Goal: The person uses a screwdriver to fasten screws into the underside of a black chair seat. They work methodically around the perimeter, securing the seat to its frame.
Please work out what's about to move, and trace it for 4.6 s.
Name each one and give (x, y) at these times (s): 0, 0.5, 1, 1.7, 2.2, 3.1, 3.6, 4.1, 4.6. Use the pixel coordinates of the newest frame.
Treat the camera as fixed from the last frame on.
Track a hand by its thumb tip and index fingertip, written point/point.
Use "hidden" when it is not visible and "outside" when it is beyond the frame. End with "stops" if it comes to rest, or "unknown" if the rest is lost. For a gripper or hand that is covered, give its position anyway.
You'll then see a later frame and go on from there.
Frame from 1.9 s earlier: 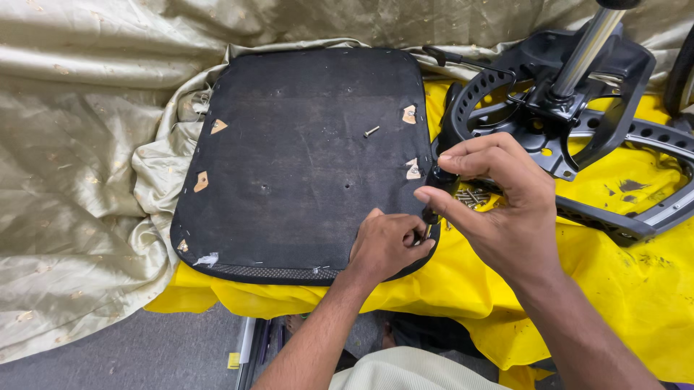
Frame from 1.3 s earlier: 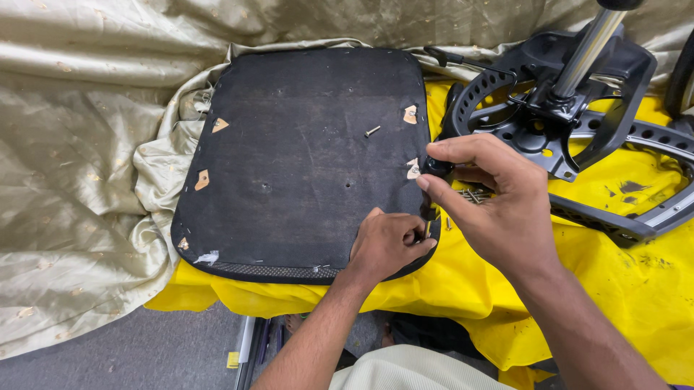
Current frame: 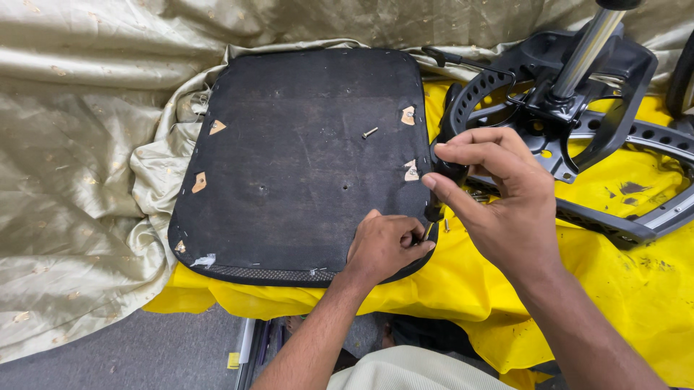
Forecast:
right hand: (432, 179)/(438, 150) (422, 191)/(424, 151) (425, 190)/(428, 155) (431, 195)/(434, 158) (434, 188)/(444, 149) (431, 191)/(422, 154) (438, 178)/(427, 147) (434, 188)/(429, 150) (441, 178)/(438, 141)

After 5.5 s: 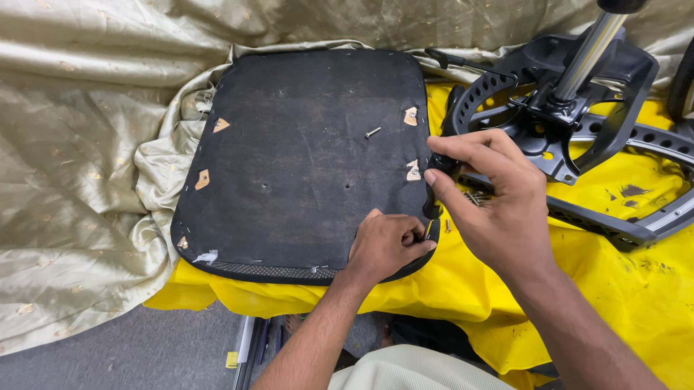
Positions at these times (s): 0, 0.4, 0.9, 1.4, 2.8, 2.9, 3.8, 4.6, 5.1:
right hand: (434, 178)/(433, 144) (430, 178)/(436, 144) (431, 179)/(442, 145) (434, 179)/(445, 146) (443, 179)/(436, 147) (427, 186)/(426, 159) (428, 187)/(430, 151) (438, 178)/(440, 142) (450, 177)/(450, 136)

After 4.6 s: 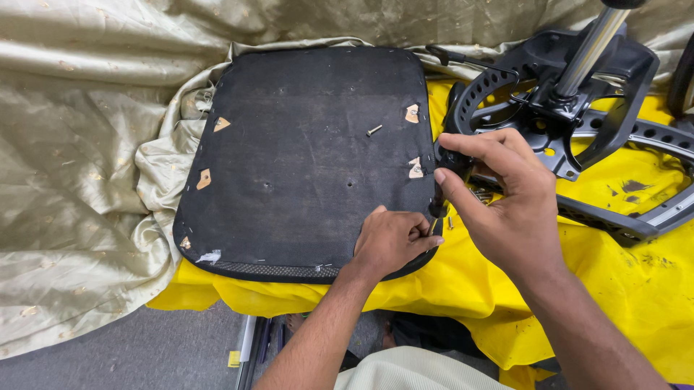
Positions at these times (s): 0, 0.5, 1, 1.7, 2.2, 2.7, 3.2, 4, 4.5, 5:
black-handled screwdriver: (445, 193) (451, 190) (435, 199) (449, 196) (447, 193) (444, 193) (441, 192) (461, 191) (449, 193) (441, 192)
right hand: (443, 176)/(445, 140) (455, 176)/(455, 135) (420, 190)/(422, 156) (445, 179)/(438, 148) (441, 186)/(443, 140) (435, 181)/(444, 140) (428, 187)/(434, 145) (451, 187)/(460, 148) (436, 185)/(440, 152) (436, 192)/(425, 147)

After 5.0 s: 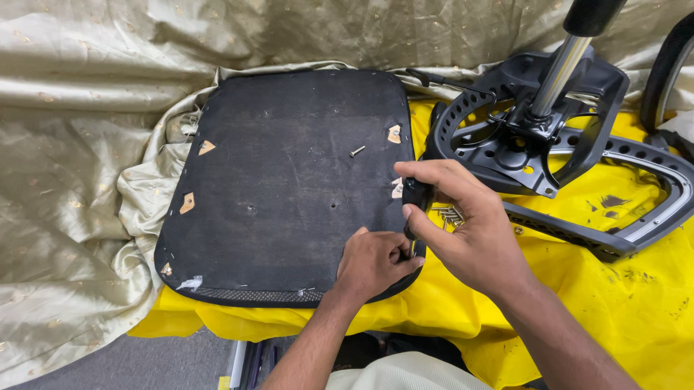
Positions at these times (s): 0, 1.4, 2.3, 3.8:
black-handled screwdriver: (415, 213) (438, 206) (425, 219) (422, 222)
right hand: (410, 214)/(398, 171) (428, 189)/(435, 151) (414, 211)/(415, 178) (410, 214)/(412, 182)

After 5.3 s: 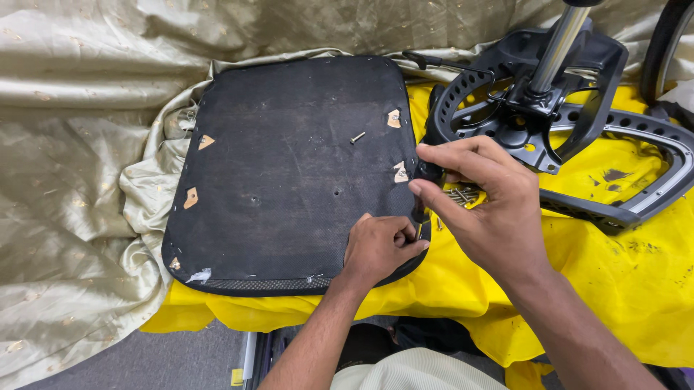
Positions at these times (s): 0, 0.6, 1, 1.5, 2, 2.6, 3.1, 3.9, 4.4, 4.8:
black-handled screwdriver: (423, 199) (421, 201) (420, 205) (436, 206) (436, 204) (417, 207) (426, 201) (413, 201) (421, 195) (419, 200)
right hand: (418, 188)/(422, 149) (409, 189)/(406, 158) (406, 197)/(402, 170) (427, 176)/(409, 169) (428, 180)/(414, 153) (389, 212)/(401, 138) (407, 192)/(413, 152) (408, 193)/(395, 161) (412, 185)/(403, 154) (408, 190)/(394, 160)

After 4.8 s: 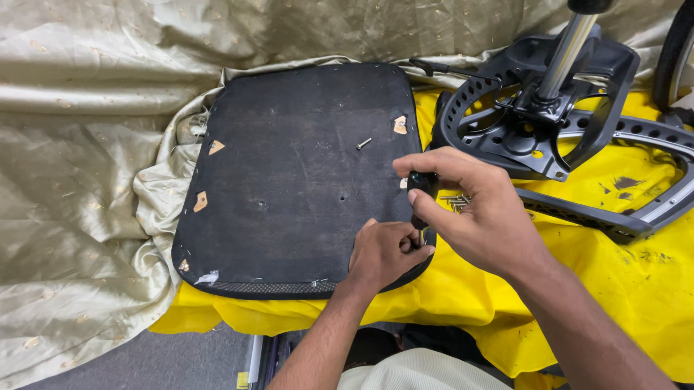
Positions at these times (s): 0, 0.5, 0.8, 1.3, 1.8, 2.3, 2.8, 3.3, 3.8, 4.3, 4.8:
black-handled screwdriver: (422, 206) (415, 207) (424, 200) (433, 199) (431, 198) (417, 204) (415, 204) (409, 205) (413, 202) (413, 199) (409, 197)
right hand: (411, 196)/(397, 166) (401, 200)/(392, 173) (417, 191)/(412, 144) (430, 183)/(432, 138) (428, 185)/(432, 141) (408, 197)/(404, 158) (401, 196)/(401, 159) (406, 196)/(396, 164) (397, 194)/(403, 159) (409, 187)/(405, 156) (397, 185)/(398, 154)

